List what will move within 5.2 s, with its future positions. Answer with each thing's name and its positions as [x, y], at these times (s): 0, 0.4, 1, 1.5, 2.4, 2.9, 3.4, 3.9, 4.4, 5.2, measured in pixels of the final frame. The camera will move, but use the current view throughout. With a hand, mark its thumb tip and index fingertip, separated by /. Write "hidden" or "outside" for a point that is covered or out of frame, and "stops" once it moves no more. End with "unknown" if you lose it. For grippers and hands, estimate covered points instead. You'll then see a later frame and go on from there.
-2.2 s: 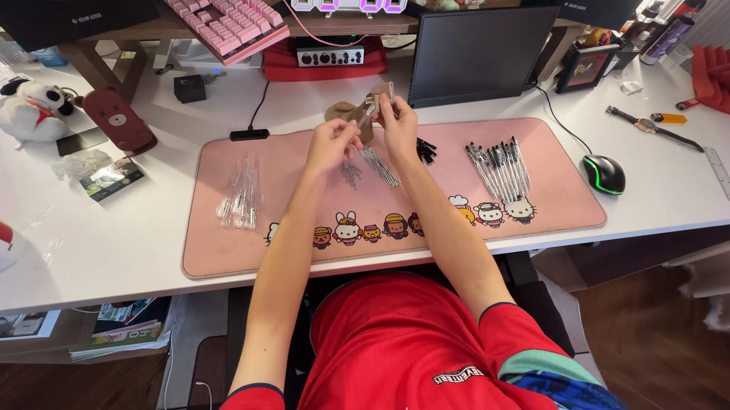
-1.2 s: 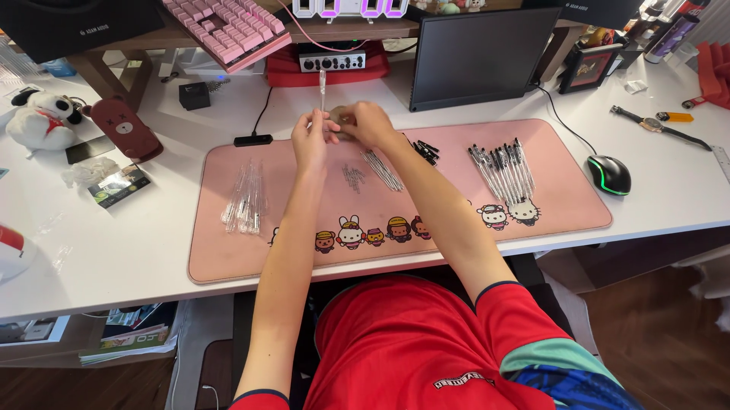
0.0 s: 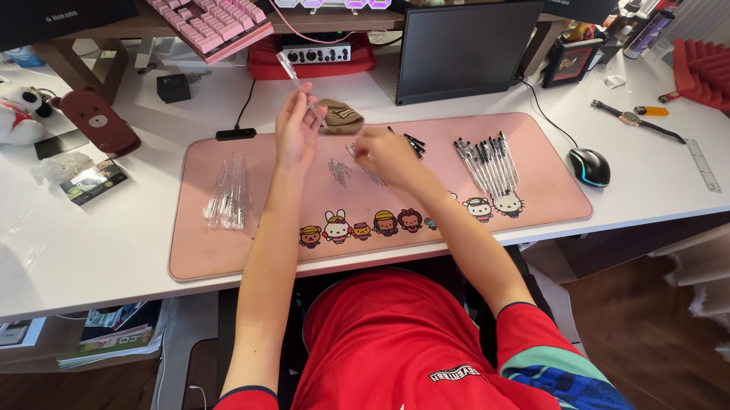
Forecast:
clear pen barrel: [299, 85] [300, 84] [300, 86] [333, 92] [359, 136] stops
left hand: [301, 95]/[307, 86] [302, 94]/[308, 83] [301, 95]/[307, 84] [331, 105]/[338, 96] [357, 136]/[364, 125] stops
right hand: [358, 161]/[359, 157] [350, 162]/[352, 161] [356, 158]/[356, 154] [382, 120]/[372, 104] [390, 107]/[388, 100] [392, 103]/[394, 104] [393, 101]/[388, 100] [392, 100]/[384, 100] [388, 103]/[381, 103] [382, 110]/[374, 103]

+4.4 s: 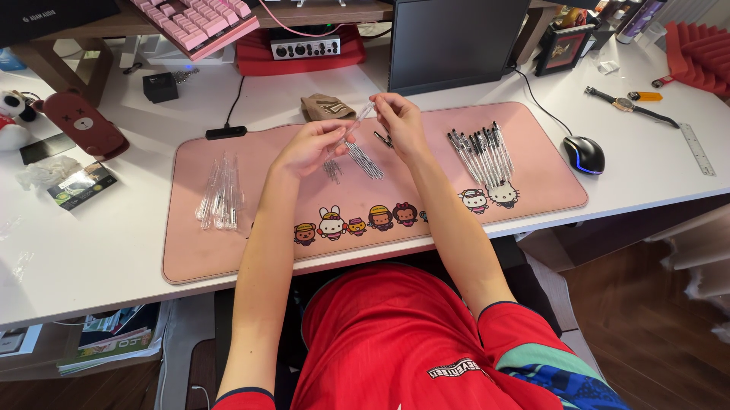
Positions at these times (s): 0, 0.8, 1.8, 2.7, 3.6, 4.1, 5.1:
clear pen barrel: [350, 129] [347, 130] [346, 128] [338, 132] [304, 139] [305, 138] hidden
left hand: [345, 130]/[354, 123] [343, 129]/[351, 119] [341, 126]/[349, 118] [347, 124]/[345, 126] [303, 142]/[295, 138] stops
right hand: [377, 97]/[371, 98] [372, 105]/[364, 98] [368, 105]/[360, 92] [361, 116]/[364, 110] [359, 146]/[366, 145] [360, 146]/[368, 147] [364, 141]/[370, 143]

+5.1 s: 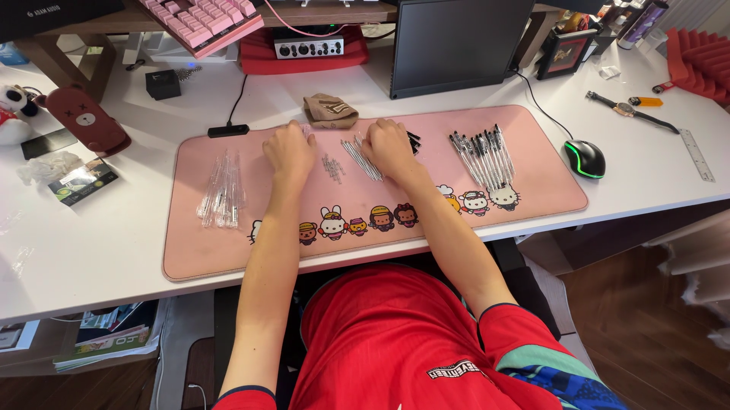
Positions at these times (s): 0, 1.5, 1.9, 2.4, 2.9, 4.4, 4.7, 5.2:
brown cloth: [331, 110] [316, 110] [333, 97] [321, 95] [331, 99] stops
thin pen ink refill: hidden [275, 91] [313, 94] [331, 101] [342, 106] [345, 113] stops
left hand: [309, 138]/[298, 135] [282, 102]/[296, 111] [322, 112]/[322, 114] [337, 118]/[336, 121] [342, 122]/[341, 127] stops
right hand: [366, 141]/[373, 144] [321, 99]/[324, 96] [346, 85]/[345, 88] [333, 100]/[330, 106] [342, 96]/[341, 107] [355, 91]/[352, 100] [343, 97]/[342, 104] [349, 93]/[348, 103]

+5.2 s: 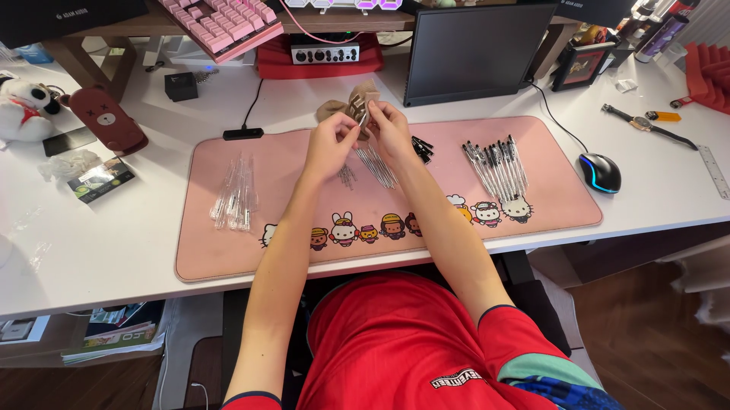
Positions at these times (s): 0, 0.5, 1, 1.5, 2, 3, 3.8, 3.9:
thin pen ink refill: [360, 120] [361, 122] [361, 125] [338, 105] [349, 129] [362, 125] [352, 114] [352, 115]
left hand: [359, 130]/[360, 129] [359, 132]/[361, 119] [356, 132]/[368, 130] [340, 105]/[344, 99] [357, 119]/[350, 115] [359, 135]/[362, 134] [355, 123]/[351, 123] [356, 123]/[352, 123]
right hand: [366, 100]/[364, 111] [368, 100]/[365, 110] [368, 101]/[364, 110] [373, 98]/[369, 107] [358, 104]/[354, 113] [373, 94]/[369, 103] [352, 111]/[349, 120] [352, 111]/[349, 120]

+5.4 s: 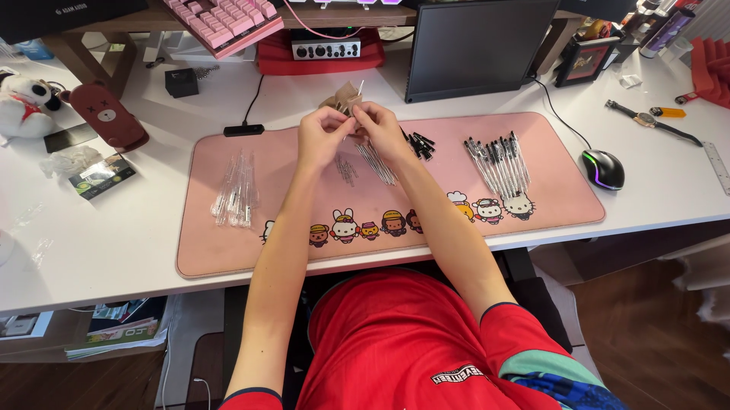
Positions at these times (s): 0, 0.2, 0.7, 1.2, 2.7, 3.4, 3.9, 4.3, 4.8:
brown cloth: [343, 99] [344, 99] [346, 100] [353, 103] [342, 114] stops
clear pen barrel: hidden hidden hidden hidden hidden hidden [314, 167] [315, 145] [325, 137]
thin pen ink refill: [352, 110] [351, 111] [355, 112] [362, 120] [330, 102] [338, 107] [378, 82] [386, 88] [396, 95]
left hand: [358, 120]/[350, 118] [357, 121]/[351, 120] [359, 123]/[355, 122] [366, 130]/[362, 127] [327, 97]/[332, 93] [332, 100]/[336, 101] [321, 119]/[318, 119] [315, 143]/[309, 142] [336, 117]/[328, 130]
right hand: [351, 108]/[347, 116] [351, 108]/[346, 117] [354, 106]/[353, 120] [370, 95]/[369, 111] [348, 111]/[345, 109] [351, 114]/[343, 110] [394, 89]/[388, 80] [406, 85]/[396, 85] [406, 88]/[408, 81]

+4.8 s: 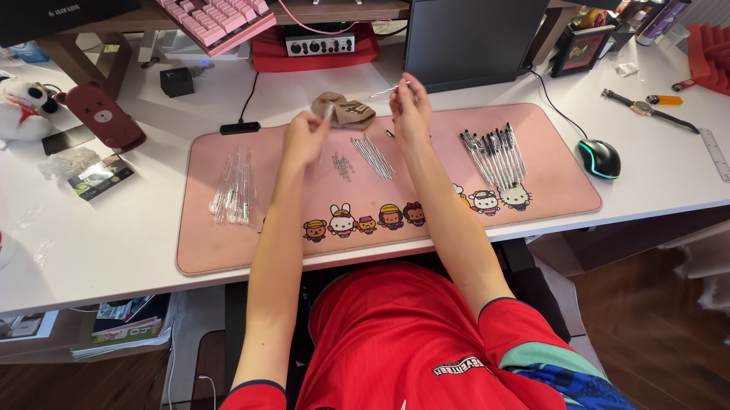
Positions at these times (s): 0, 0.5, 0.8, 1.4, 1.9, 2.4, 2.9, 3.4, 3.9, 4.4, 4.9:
clear pen barrel: [322, 132] [346, 131] [346, 131] [348, 131] [347, 132] [349, 133] [349, 131] [342, 128] [338, 126] [337, 126] [344, 129]
thin pen ink refill: [392, 89] [395, 92] [405, 89] [392, 93] [391, 93] [388, 97] [371, 105] [347, 121] [341, 123] [338, 123] [344, 127]
left hand: [332, 112]/[325, 125] [349, 120]/[355, 120] [350, 122]/[358, 122] [351, 124]/[361, 124] [350, 125]/[358, 123] [352, 127]/[358, 125] [351, 123]/[357, 119] [348, 117]/[353, 113] [345, 114]/[349, 110] [344, 112]/[348, 107] [349, 116]/[353, 112]
right hand: [402, 81]/[404, 75] [417, 78]/[422, 76] [422, 79]/[426, 76] [410, 78]/[415, 74] [406, 78]/[412, 74] [406, 78]/[413, 73] [384, 85]/[388, 78] [367, 94]/[366, 90] [364, 94]/[359, 93] [360, 99]/[358, 92] [357, 102]/[353, 94]

